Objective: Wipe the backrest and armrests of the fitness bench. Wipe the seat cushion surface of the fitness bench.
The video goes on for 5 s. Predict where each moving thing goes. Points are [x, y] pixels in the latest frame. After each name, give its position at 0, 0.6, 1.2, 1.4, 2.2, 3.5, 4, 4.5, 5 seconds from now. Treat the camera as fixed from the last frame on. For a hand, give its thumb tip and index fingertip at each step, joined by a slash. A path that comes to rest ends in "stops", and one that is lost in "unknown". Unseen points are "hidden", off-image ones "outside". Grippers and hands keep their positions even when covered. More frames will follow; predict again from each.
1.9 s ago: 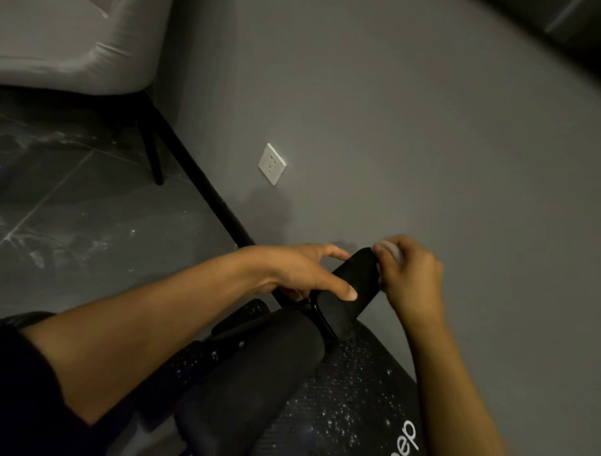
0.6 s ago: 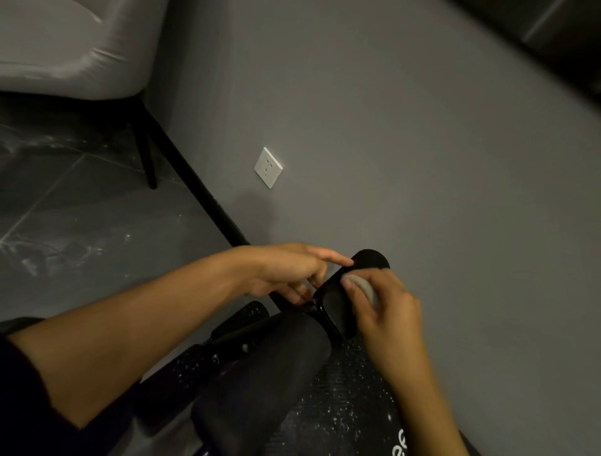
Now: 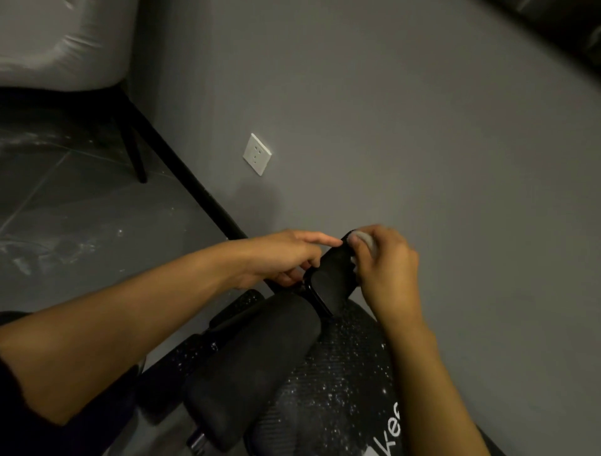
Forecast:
crumpled white wipe: [364, 242] [356, 240] [361, 264] [363, 236] [369, 410] hidden hidden [286, 396] [293, 396]
left hand: [315, 260]/[347, 242] [320, 263]/[338, 250] [332, 277]/[338, 247] [335, 277]/[338, 247] [347, 286]/[351, 245] [259, 403]/[291, 349] [263, 404]/[295, 353] [271, 400]/[299, 348] outside
right hand: [353, 236]/[350, 238] [343, 237]/[344, 243] [341, 260]/[337, 263] [350, 232]/[348, 237] [361, 371]/[383, 363] [295, 377]/[294, 366] [285, 385]/[289, 376] [287, 402]/[282, 382] [292, 402]/[288, 377]

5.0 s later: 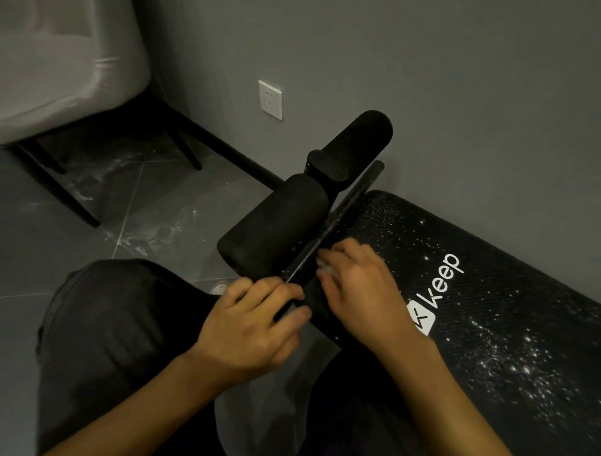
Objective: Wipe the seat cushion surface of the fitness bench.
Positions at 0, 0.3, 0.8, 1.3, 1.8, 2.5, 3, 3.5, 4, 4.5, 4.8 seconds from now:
crumpled white wipe: [325, 267] [332, 263] [344, 257] [356, 250] hidden hidden hidden [386, 198] [393, 198] [387, 226] [409, 203]
left hand: [297, 317]/[304, 307] [302, 329]/[307, 297] [300, 333]/[311, 302] [349, 313]/[358, 272] [355, 313]/[363, 271] [359, 317]/[366, 273] [370, 316]/[373, 272] [369, 310]/[369, 271] [347, 269]/[353, 246] stops
right hand: [323, 270]/[319, 255] [315, 264]/[307, 255] [305, 286]/[296, 283] [348, 249]/[345, 239] [354, 210]/[354, 211] [358, 201]/[361, 202] [374, 187]/[377, 188] [381, 192]/[386, 192] [387, 193]/[390, 195] [380, 221]/[382, 220] [404, 200]/[408, 200]

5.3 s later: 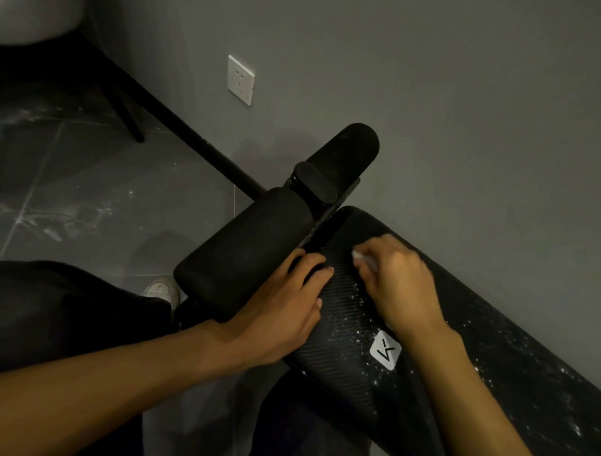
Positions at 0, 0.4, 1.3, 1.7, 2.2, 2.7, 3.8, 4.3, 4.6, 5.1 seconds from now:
crumpled white wipe: [363, 259] [357, 286] [312, 378] [312, 375] [347, 391] [361, 342] [375, 328] [384, 287] [392, 279] [406, 294]
left hand: [320, 297]/[326, 268] [320, 297]/[327, 269] [316, 296]/[322, 269] [317, 297]/[322, 272] [317, 296]/[323, 272] [346, 299]/[356, 280] [348, 298]/[358, 275] [351, 300]/[357, 274] [359, 298]/[361, 275] [358, 298]/[361, 276]
right hand: [355, 256]/[352, 249] [345, 286]/[346, 275] [309, 385]/[307, 378] [307, 385]/[304, 381] [345, 393]/[338, 384] [357, 341]/[354, 338] [363, 323]/[361, 319] [376, 282]/[374, 278] [380, 273]/[378, 270] [397, 285]/[396, 282]

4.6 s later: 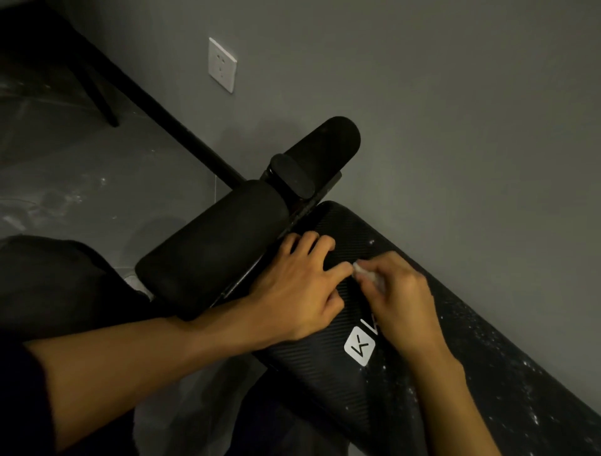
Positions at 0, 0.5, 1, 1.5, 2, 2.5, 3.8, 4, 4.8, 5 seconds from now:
crumpled white wipe: [368, 275] [381, 290] [383, 270] [382, 241] [371, 258] [366, 343] [374, 338] [379, 322] [381, 385] [401, 327]
left hand: [335, 294]/[338, 271] [334, 294]/[338, 272] [335, 295]/[337, 274] [334, 295]/[335, 274] [333, 294]/[336, 273] [333, 296]/[337, 273] [353, 325]/[372, 295] [351, 326]/[368, 290] [351, 327]/[363, 292] [350, 326]/[362, 293]
right hand: [357, 270]/[356, 266] [373, 281]/[373, 279] [378, 265]/[378, 264] [378, 234]/[379, 234] [365, 251]/[364, 249] [354, 336]/[351, 331] [371, 333]/[368, 329] [371, 321]/[372, 314] [369, 376]/[370, 374] [397, 320]/[397, 318]

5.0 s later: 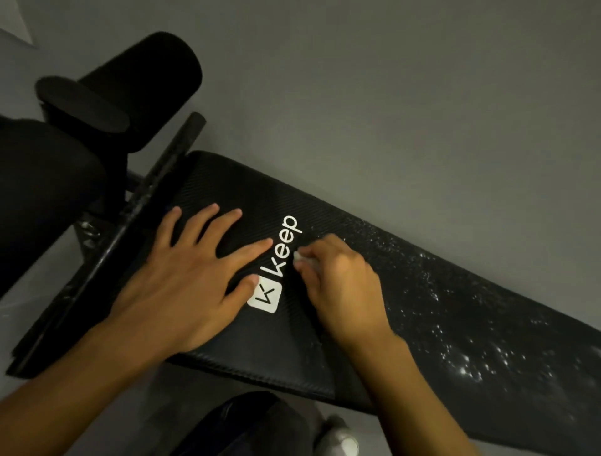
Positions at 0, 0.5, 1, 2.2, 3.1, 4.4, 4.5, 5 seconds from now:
crumpled white wipe: [304, 260] [315, 219] [301, 204] [337, 285] [322, 376] [360, 319] [354, 339] [353, 353]
left hand: [251, 278]/[259, 241] [258, 274]/[263, 238] [292, 248]/[278, 203] [309, 259]/[316, 223] [308, 261]/[316, 229] [312, 264]/[314, 229] stops
right hand: [297, 255]/[299, 253] [309, 214]/[311, 213] [292, 201]/[293, 200] [324, 281]/[319, 274] [304, 378]/[295, 363] [349, 319]/[344, 305] [344, 341]/[336, 329] [342, 357]/[331, 340]

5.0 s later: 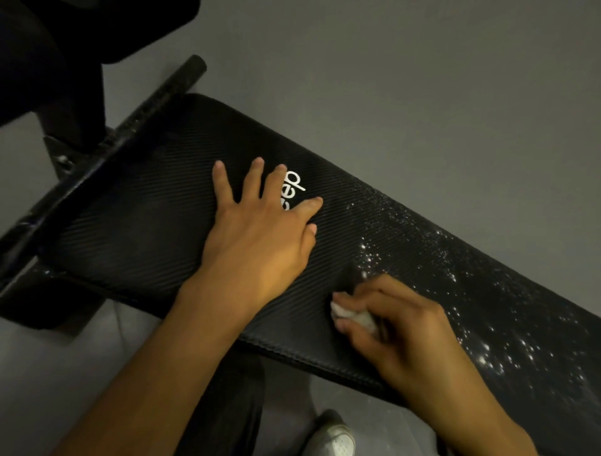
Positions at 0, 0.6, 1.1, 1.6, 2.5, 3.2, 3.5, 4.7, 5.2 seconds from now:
crumpled white wipe: [356, 318] [357, 256] [363, 246] [354, 241] [357, 188] [336, 214] [333, 262] [388, 359] [390, 350]
left hand: [316, 219]/[321, 187] [316, 220]/[322, 186] [316, 220]/[319, 189] [315, 221]/[319, 191] [311, 226]/[309, 208] [300, 229]/[297, 205] [304, 229]/[299, 204] [355, 282]/[354, 254] [353, 281]/[352, 253]
right hand: [342, 321]/[331, 303] [346, 258]/[340, 241] [350, 244]/[351, 238] [341, 238]/[340, 237] [346, 182]/[348, 183] [327, 209]/[327, 207] [318, 258]/[315, 254] [372, 354]/[368, 346] [378, 343]/[369, 337]

